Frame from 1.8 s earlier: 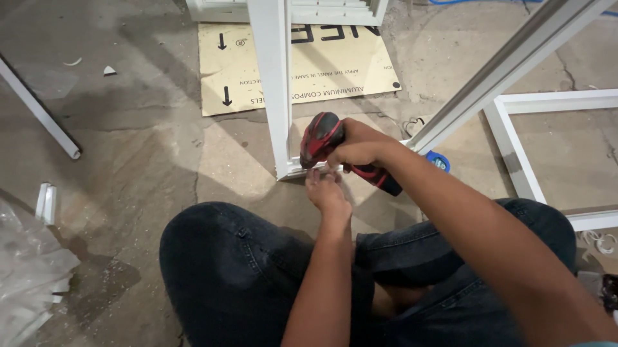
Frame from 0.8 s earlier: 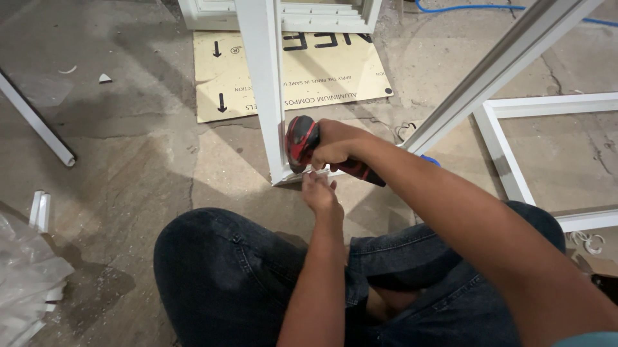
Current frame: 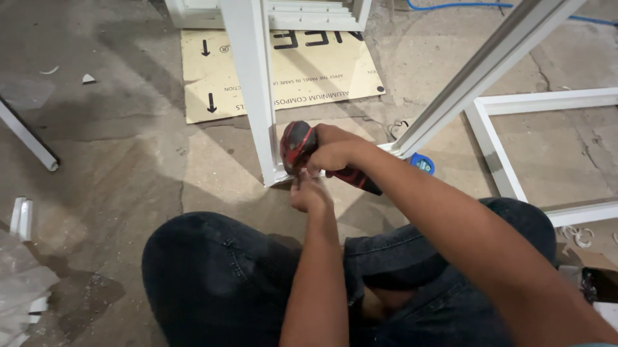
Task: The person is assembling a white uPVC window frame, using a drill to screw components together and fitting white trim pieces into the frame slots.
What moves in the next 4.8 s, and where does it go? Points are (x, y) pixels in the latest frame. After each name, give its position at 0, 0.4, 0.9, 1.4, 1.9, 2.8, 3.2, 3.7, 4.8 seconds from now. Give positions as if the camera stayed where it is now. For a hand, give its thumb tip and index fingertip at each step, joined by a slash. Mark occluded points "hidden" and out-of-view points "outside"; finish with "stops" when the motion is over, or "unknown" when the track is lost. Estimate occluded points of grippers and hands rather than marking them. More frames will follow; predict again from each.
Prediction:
red and black cordless drill: (311, 154) (312, 154) (311, 155) (308, 150) (306, 156) (300, 156) (297, 154) (297, 157) (291, 153)
left hand: (302, 170)/(301, 169) (302, 169)/(302, 168) (303, 169)/(304, 168) (304, 168)/(306, 171) (305, 170)/(309, 172) (303, 172)/(306, 174) (300, 170)/(303, 171) (300, 170)/(304, 176) (227, 164)/(211, 166)

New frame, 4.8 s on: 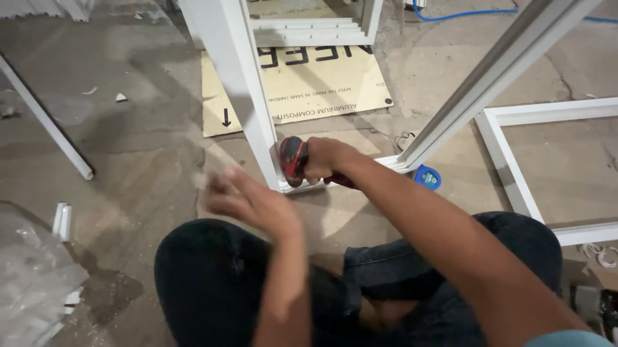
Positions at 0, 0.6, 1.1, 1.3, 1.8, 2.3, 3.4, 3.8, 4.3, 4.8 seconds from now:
red and black cordless drill: (301, 162) (314, 152) (364, 224) (340, 219) (339, 224) (339, 224) (339, 224) (340, 220) (341, 214) (342, 208)
white uPVC window frame with fitted trims: (359, 75) (360, 75) (355, 81) (353, 75) (365, 21) (369, 34) outside outside stops
left hand: (230, 172)/(217, 173) (261, 92)/(249, 90) (259, 87)/(247, 83) (260, 90)/(250, 88) (269, 102)/(260, 100) (267, 133)/(258, 137) outside (296, 76)/(276, 54) (338, 163)/(319, 146) (372, 233)/(349, 184)
right hand: (315, 183)/(310, 176) (315, 178)/(296, 162) (346, 228)/(355, 193) (333, 223)/(336, 204) (413, 171)/(431, 177) (418, 147)/(426, 153) outside (376, 94)/(391, 71) (414, 218)/(421, 203) (388, 197)/(396, 184)

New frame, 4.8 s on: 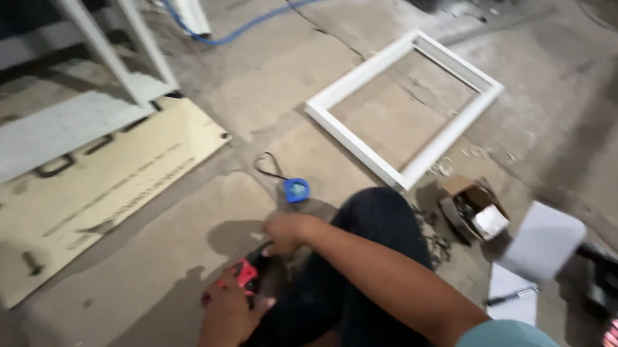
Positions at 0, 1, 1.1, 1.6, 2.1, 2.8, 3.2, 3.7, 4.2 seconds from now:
red and black cordless drill: (247, 276) (244, 293) (241, 288) (239, 304) outside stops
white uPVC window frame with printed film: (406, 108) (424, 111) (421, 112) (439, 66) (384, 88) hidden (24, 144) (161, 307) (170, 332)
left hand: (270, 302)/(225, 268) (221, 299)/(213, 268) (220, 296)/(212, 262) (222, 300)/(184, 252) (161, 184)/(195, 174) outside (33, 338)/outside (107, 312)/(82, 312) (117, 291)/(85, 287)
right hand: (267, 256)/(271, 235) (362, 157)/(370, 149) (358, 155)/(369, 148) (417, 97)/(438, 89) unknown

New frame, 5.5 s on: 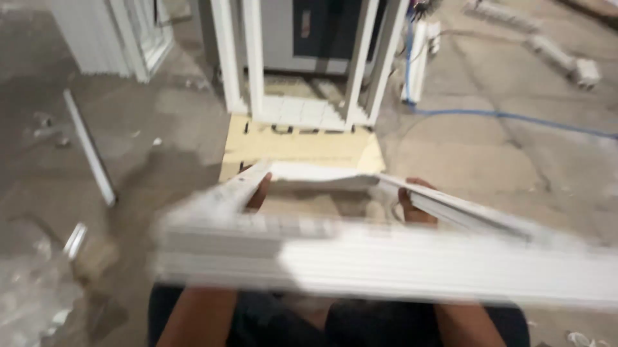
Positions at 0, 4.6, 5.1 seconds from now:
white uPVC window frame with printed film: (343, 212) hidden (347, 115)
bunch of short white trim pieces: (74, 241) (96, 310) (287, 204)
left hand: (275, 163)/(262, 153) (84, 308)/(103, 295) (281, 209)/(289, 211)

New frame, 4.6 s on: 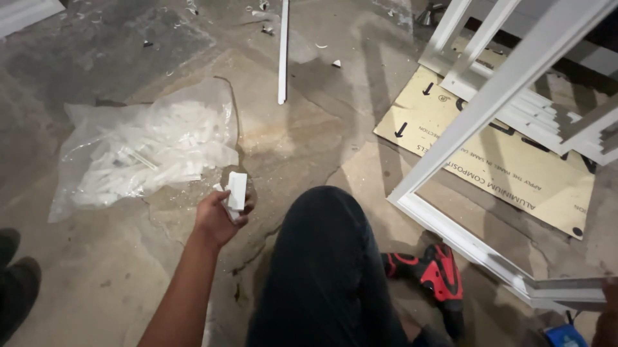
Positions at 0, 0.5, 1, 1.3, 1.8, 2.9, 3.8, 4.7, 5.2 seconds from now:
white uPVC window frame with printed film: hidden (570, 159) (563, 167) (546, 171) (505, 188) stops
bunch of short white trim pieces: (235, 194) (445, 223) (480, 200) (491, 204) (482, 198) stops
short white trim piece: hidden hidden hidden hidden hidden (482, 212) (479, 240) (427, 223) (431, 229)
left hand: (229, 188)/(243, 185) (449, 231)/(452, 235) (478, 206)/(495, 189) (501, 191)/(507, 175) (464, 232)/(460, 224) (470, 222)/(467, 210) (460, 244)/(468, 235) (432, 199)/(448, 199) (417, 217)/(435, 218)

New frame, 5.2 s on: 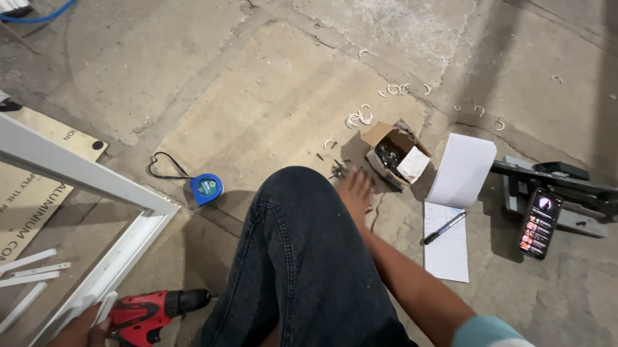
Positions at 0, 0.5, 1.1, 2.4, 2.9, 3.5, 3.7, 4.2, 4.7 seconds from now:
red and black cordless drill: (143, 314) (143, 314) (143, 314) (143, 314) (143, 314) (143, 314) (143, 314) (143, 314) (155, 304)
short white trim piece: (105, 307) (103, 316) (109, 310) (113, 297) (115, 290) (127, 281) (110, 272) (113, 294) (88, 311)
handful of black screws: (342, 171) (321, 129) (316, 130) (232, 152) (208, 182) stops
single black screw: hidden hidden hidden hidden (247, 127) (247, 131) (219, 164) (200, 258) (192, 282)
left hand: (81, 336)/(86, 307) (34, 340)/(42, 307) (89, 327)/(93, 298) (109, 331)/(109, 303) (108, 316)/(108, 292) (117, 302)/(121, 284) (116, 296)/(107, 286) (159, 293)/(137, 296) (154, 310)/(131, 312)
right hand: (323, 187)/(355, 167) (294, 157)/(305, 129) (316, 136)/(327, 111) (259, 122)/(256, 122) (247, 118)/(245, 114) (248, 123)/(247, 117) (221, 162)/(220, 159) (202, 264)/(203, 256) (194, 289)/(195, 279)

